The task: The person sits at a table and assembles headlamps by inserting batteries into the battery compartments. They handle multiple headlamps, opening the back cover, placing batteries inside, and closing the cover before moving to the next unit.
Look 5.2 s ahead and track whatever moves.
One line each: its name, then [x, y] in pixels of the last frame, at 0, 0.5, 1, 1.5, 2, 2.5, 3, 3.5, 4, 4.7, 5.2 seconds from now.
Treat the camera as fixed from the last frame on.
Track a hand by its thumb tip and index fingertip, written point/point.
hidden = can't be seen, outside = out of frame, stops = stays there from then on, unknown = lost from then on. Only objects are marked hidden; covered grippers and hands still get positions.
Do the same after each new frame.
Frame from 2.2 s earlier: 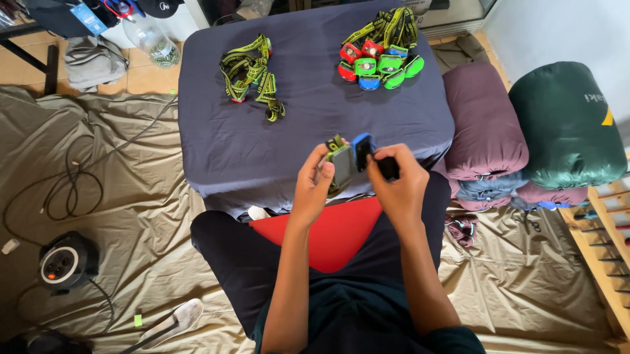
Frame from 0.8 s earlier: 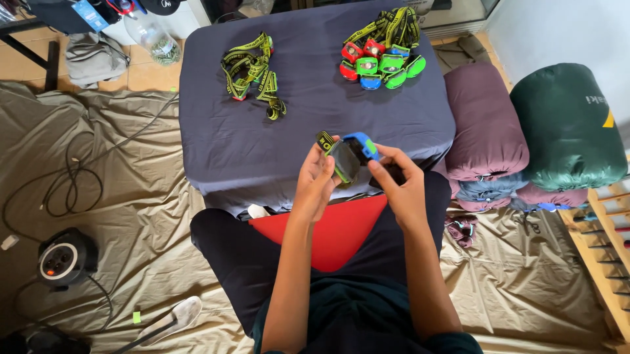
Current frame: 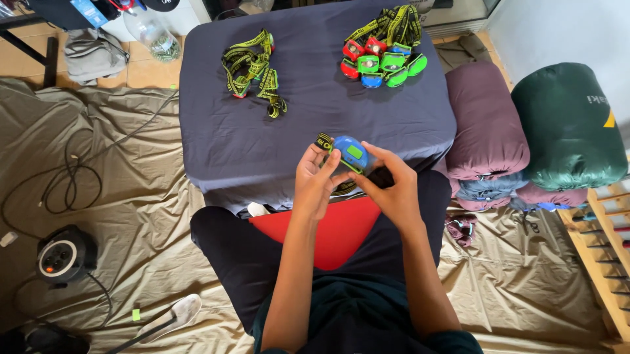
blue headlamp with yellow-black strap: [350, 153] [351, 152] [344, 153] [350, 146] [331, 162] [338, 175] [353, 165] [291, 105] [309, 49] [337, 53] [338, 48]
small black cloth: [381, 177] [369, 153] [353, 149] [367, 139] [381, 182] [386, 153] [389, 130] [392, 113] hidden hidden hidden
left hand: [339, 149]/[336, 145] [341, 146]/[345, 139] [363, 168]/[358, 147] [344, 151]/[335, 142] [308, 152]/[323, 140] [358, 171]/[343, 136] [370, 153]/[365, 115] [304, 91]/[299, 80] [319, 38]/[311, 39] [343, 31]/[344, 38] [340, 35]/[332, 27]
right hand: [351, 175]/[364, 143] [374, 163]/[374, 154] [359, 168]/[351, 160] [367, 161]/[371, 144] [389, 167]/[379, 167] [343, 189]/[342, 183] [336, 146]/[340, 132] [386, 101]/[384, 100] outside outside/[402, 5] [385, 17]/[392, 5]

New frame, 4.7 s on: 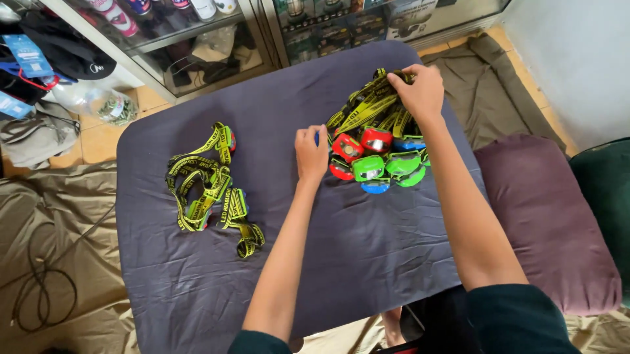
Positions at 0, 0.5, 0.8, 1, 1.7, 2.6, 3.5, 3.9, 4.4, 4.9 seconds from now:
blue headlamp with yellow-black strap: [235, 206] [235, 206] [235, 206] [233, 206] [254, 260] [266, 308] outside outside outside outside
small black cloth: hidden hidden [396, 253] [382, 263] [383, 263] [361, 321] outside outside outside outside
left hand: [323, 129]/[326, 131] [318, 141]/[306, 125] [274, 185]/[261, 171] [243, 228]/[225, 215] [243, 291]/[240, 270] outside/[275, 325] outside outside outside outside
right hand: [388, 73]/[401, 75] [383, 132]/[392, 115] [385, 240]/[384, 240] [372, 257]/[373, 256] [375, 258]/[378, 257] [349, 303]/[344, 292] outside outside outside outside

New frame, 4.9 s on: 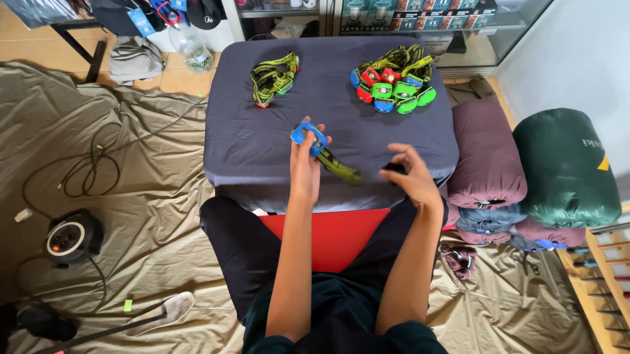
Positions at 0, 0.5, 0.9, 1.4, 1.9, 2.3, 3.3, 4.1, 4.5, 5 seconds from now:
blue headlamp with yellow-black strap: [308, 138] [345, 135] [332, 128] [340, 131] [333, 143] [345, 145] [321, 143] [317, 133] [331, 134] [340, 131]
small black cloth: [396, 170] [364, 135] [345, 130] [350, 125] [338, 120] [343, 127] [329, 139] [328, 127] [334, 118] [348, 152]
left hand: [310, 133]/[307, 120] [339, 140]/[335, 124] [331, 140]/[317, 121] [344, 145]/[326, 120] [344, 149]/[329, 125] [350, 157]/[339, 132] [330, 149]/[315, 128] [311, 133]/[319, 136] [334, 143]/[323, 123] [343, 145]/[325, 116]
right hand: [379, 175]/[390, 147] [357, 131]/[357, 123] [350, 132]/[346, 120] [363, 134]/[355, 116] [351, 138]/[331, 122] [364, 130]/[342, 125] [333, 140]/[319, 128] [335, 143]/[324, 145] [345, 135]/[330, 121] [361, 135]/[348, 117]

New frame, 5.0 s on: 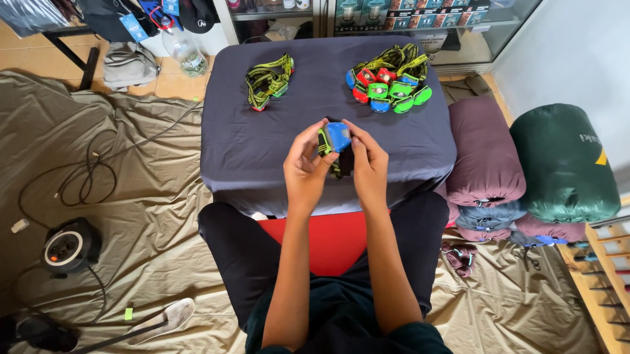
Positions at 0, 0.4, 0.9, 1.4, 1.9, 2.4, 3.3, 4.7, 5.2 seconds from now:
blue headlamp with yellow-black strap: [337, 137] [327, 129] [339, 147] [323, 135] [315, 134] [330, 146] [345, 149] [353, 151] [353, 151]
small black cloth: [345, 157] [341, 123] [337, 124] [341, 125] [332, 136] [345, 132] [358, 150] [371, 144] [374, 143]
left hand: [339, 150]/[321, 121] [332, 144]/[306, 122] [342, 158]/[333, 129] [327, 145]/[307, 131] [318, 142]/[307, 130] [327, 153]/[321, 126] [340, 159]/[336, 127] [337, 156]/[335, 138] [338, 153]/[338, 136]
right hand: [357, 140]/[344, 121] [347, 140]/[347, 119] [351, 138]/[342, 125] [349, 141]/[347, 127] [328, 151]/[330, 135] [346, 142]/[349, 133] [364, 136]/[352, 132] [354, 149]/[362, 133] [358, 151]/[363, 133]

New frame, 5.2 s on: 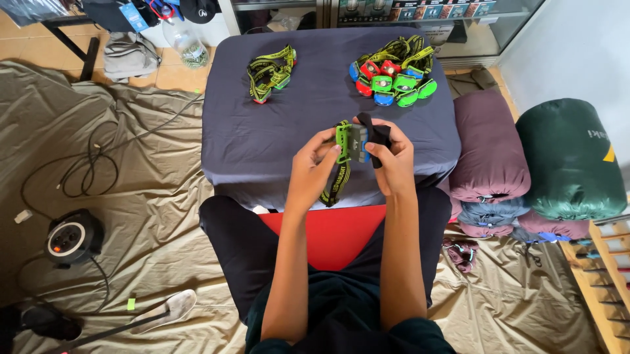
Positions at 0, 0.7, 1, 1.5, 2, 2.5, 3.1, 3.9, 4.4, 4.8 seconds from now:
blue headlamp with yellow-black strap: [355, 144] [351, 143] [341, 141] [349, 145] [352, 143] [356, 150] [344, 141] [339, 135] [339, 142] [334, 139]
small black cloth: [377, 136] [369, 131] [349, 140] [359, 150] [366, 134] [373, 137] [347, 154] [361, 164] [363, 153] [353, 156]
left hand: [340, 145]/[341, 128] [341, 147]/[333, 126] [335, 144]/[324, 127] [350, 152]/[337, 131] [348, 148]/[337, 131] [354, 154]/[341, 134] [341, 141]/[331, 126] [327, 138]/[320, 127] [328, 136]/[320, 136] [335, 133]/[330, 127]
right hand: [361, 143]/[366, 126] [363, 139]/[360, 123] [344, 153]/[333, 139] [353, 143]/[345, 125] [362, 125]/[351, 122] [373, 125]/[364, 136] [347, 161]/[335, 135] [357, 164]/[353, 164] [342, 147]/[344, 132] [340, 148]/[344, 133]

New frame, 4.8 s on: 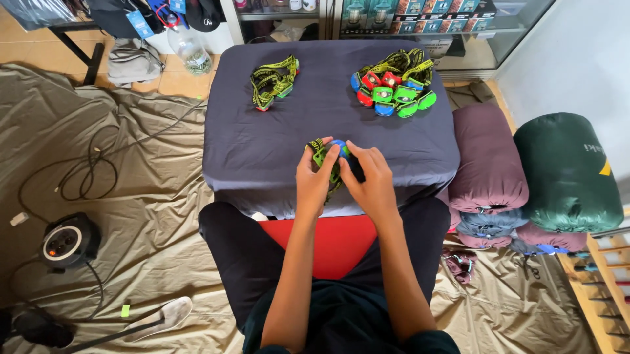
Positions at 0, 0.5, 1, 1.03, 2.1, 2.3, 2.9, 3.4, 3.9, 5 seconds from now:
blue headlamp with yellow-black strap: [338, 150] [342, 159] [355, 159] [357, 158] [340, 144] [345, 149] [349, 156] [351, 149] [347, 145] [354, 150]
small black cloth: [355, 167] [358, 173] [372, 184] [373, 185] [358, 168] [354, 165] [366, 173] [361, 169] [363, 176] [379, 179]
left hand: [338, 145]/[333, 138] [334, 152]/[333, 142] [331, 155]/[343, 137] [332, 155]/[344, 139] [327, 153]/[327, 139] [330, 157]/[329, 144] [344, 165]/[341, 149] [345, 160]/[340, 143] [340, 159]/[335, 143] [334, 159]/[337, 146]
right hand: [343, 159]/[347, 145] [342, 161]/[349, 148] [380, 151]/[372, 157] [381, 150]/[373, 157] [353, 167]/[346, 142] [343, 168]/[339, 163] [359, 162]/[349, 160] [362, 163]/[350, 152] [364, 167]/[351, 166] [377, 166]/[365, 168]

